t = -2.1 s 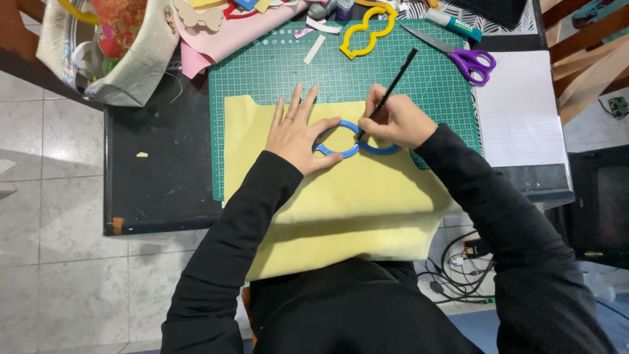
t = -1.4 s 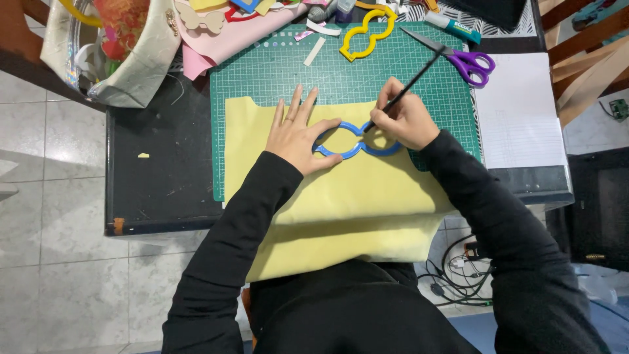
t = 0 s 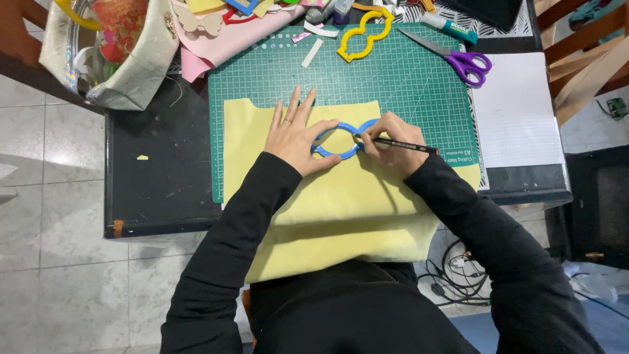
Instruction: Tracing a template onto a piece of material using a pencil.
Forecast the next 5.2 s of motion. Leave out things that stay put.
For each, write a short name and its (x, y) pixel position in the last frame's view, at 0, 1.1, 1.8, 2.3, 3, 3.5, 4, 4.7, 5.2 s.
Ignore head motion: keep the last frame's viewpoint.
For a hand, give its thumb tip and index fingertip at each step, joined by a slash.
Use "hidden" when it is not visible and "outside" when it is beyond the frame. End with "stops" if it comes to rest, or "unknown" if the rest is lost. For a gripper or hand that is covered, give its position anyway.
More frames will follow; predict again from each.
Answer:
black pencil: (397, 144) (438, 113) (446, 127) (421, 132) (428, 118) (435, 90) (442, 100) (405, 141) (399, 131)
left hand: (340, 159)/(337, 122) (342, 159)/(337, 123) (341, 158)/(337, 122) (342, 156)/(337, 121) (343, 156)/(337, 120) (341, 156)/(337, 120) (341, 156)/(336, 120) (343, 298)/(332, 315) unknown
right hand: (362, 133)/(373, 138) (397, 114)/(410, 116) (412, 122)/(424, 127) (384, 133)/(397, 132) (392, 134)/(405, 130) (406, 119)/(414, 113) (420, 108)/(416, 104) (379, 159)/(385, 115) (374, 157)/(377, 115)

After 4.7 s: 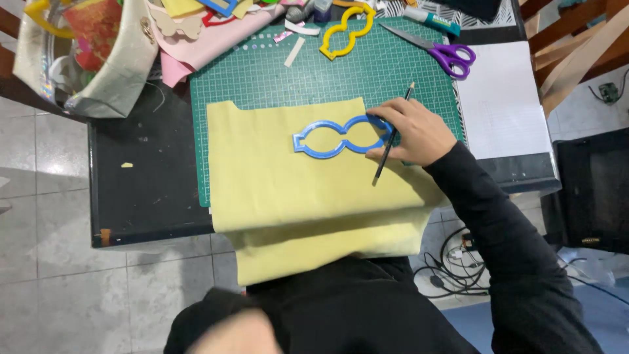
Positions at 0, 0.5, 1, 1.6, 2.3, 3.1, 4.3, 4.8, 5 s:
black pencil: (392, 137) (386, 128) (459, 108) (406, 158) (427, 160) stops
blue bow-shaped template: (344, 137) (341, 137) (402, 91) (356, 161) stops
right hand: (368, 156)/(372, 112) (362, 155)/(364, 112) (416, 123)/(432, 80) (378, 179)/(382, 138) (398, 168)/(400, 147) stops

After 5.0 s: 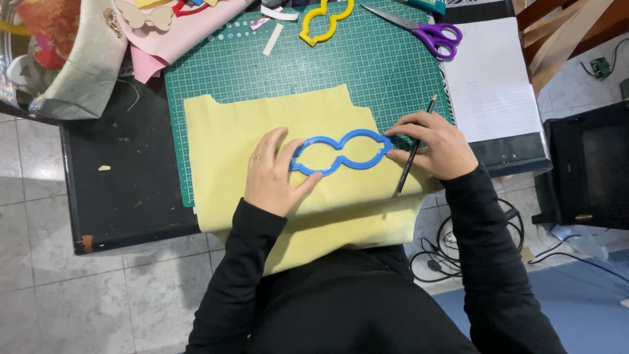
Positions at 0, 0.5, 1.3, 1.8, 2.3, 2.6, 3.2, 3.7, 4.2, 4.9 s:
black pencil: (417, 146) (420, 143) (354, 145) (345, 151) (346, 145) (354, 135) (366, 101) (381, 103) (352, 133) (382, 161)
left hand: (322, 174)/(301, 142) (326, 175)/(316, 137) stops
right hand: (389, 151)/(391, 135) (392, 143)/(393, 128) (312, 152)/(325, 150) (307, 156)/(318, 153) (308, 157)/(319, 153) (321, 155)/(331, 150) (342, 137)/(349, 128) (341, 131)/(351, 125) (316, 150)/(327, 142) (344, 149)/(353, 154)

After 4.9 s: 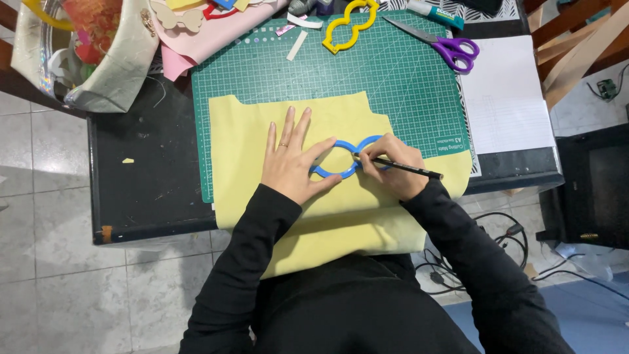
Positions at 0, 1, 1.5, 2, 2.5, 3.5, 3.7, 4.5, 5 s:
black pencil: (398, 166) (422, 132) (444, 147) (449, 145) (428, 152) (434, 118) (434, 112) (427, 154) (431, 116)
blue bow-shaped template: (356, 156) (357, 156) (358, 156) (360, 156) (358, 155) (359, 155) (360, 155) (360, 153) (353, 117)
left hand: (342, 179)/(333, 140) (342, 178)/(334, 140) (343, 178)/(334, 139) (343, 177)/(334, 139) (342, 176)/(332, 139) (342, 176)/(332, 139) (341, 176)/(333, 138) (343, 176)/(333, 137) (280, 203)/(262, 152)
right hand: (361, 152)/(370, 158) (381, 136)/(394, 138) (402, 141)/(416, 145) (411, 140)/(423, 145) (386, 151)/(398, 152) (402, 144)/(410, 138) (404, 139)/(413, 134) (404, 154)/(402, 133) (402, 113)/(406, 87)

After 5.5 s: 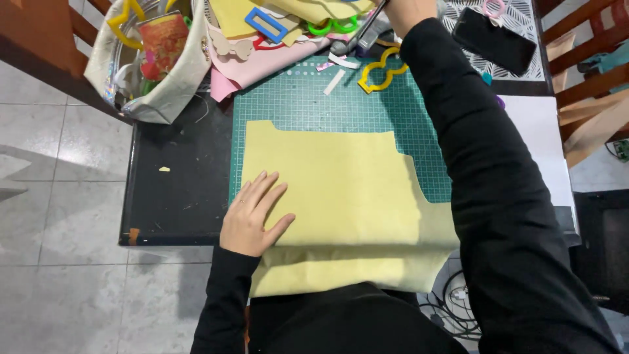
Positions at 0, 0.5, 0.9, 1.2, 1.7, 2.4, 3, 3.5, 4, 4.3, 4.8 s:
black pencil: (368, 24) (422, 70) (424, 55) (422, 52) (440, 90) (343, 147) (346, 147) stops
blue bow-shaped template: (368, 86) (346, 4) (346, 4) hidden hidden hidden hidden hidden hidden hidden hidden
yellow bow-shaped template: (386, 69) (386, 69) (384, 65) (378, 61) (375, 75) (287, 140) stops
left hand: (295, 215)/(283, 184) (289, 214)/(279, 184) (289, 213)/(280, 184) (289, 214)/(280, 185) (273, 221)/(270, 191) (281, 164)/(264, 121) (280, 153)/(264, 122) (280, 154)/(264, 123) (278, 148)/(262, 118) stops
right hand: (394, 22)/(396, 0) (422, 47)/(410, 22) (414, 55)/(395, 40) (412, 57)/(404, 39) (412, 93)/(413, 67) (321, 149)/(322, 131) (323, 145)/(322, 129) (322, 148)/(323, 133) (322, 150)/(324, 134) stops

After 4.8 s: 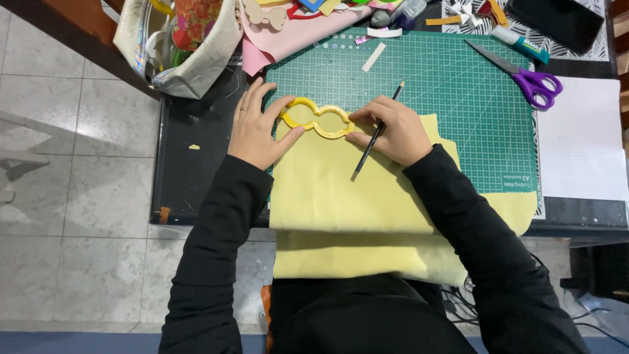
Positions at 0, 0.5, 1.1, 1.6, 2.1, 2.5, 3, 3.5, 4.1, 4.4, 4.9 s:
black pencil: (378, 130) (379, 129) (378, 129) (378, 125) (330, 81) (322, 99) (317, 104) (321, 99) (331, 85) (337, 71) (347, 67)
yellow bow-shaped template: (316, 118) (317, 116) (316, 117) (313, 119) (307, 118) (299, 116) (299, 116) (300, 117) (307, 118) (310, 115) (312, 115)
left hand: (304, 128)/(292, 97) (305, 128)/(291, 97) (305, 128)/(291, 98) (299, 130)/(298, 99) (294, 130)/(295, 99) (297, 129)/(297, 97) (291, 130)/(293, 101) (295, 128)/(296, 97) (299, 127)/(299, 96) stops
right hand: (350, 136)/(354, 119) (350, 136)/(354, 118) (350, 135)/(354, 118) (353, 120)/(353, 103) (296, 100)/(308, 93) (291, 104)/(302, 100) (288, 107)/(299, 103) (289, 108)/(300, 102) (300, 105)/(311, 98) (310, 101)/(318, 93) (320, 96)/(326, 90)

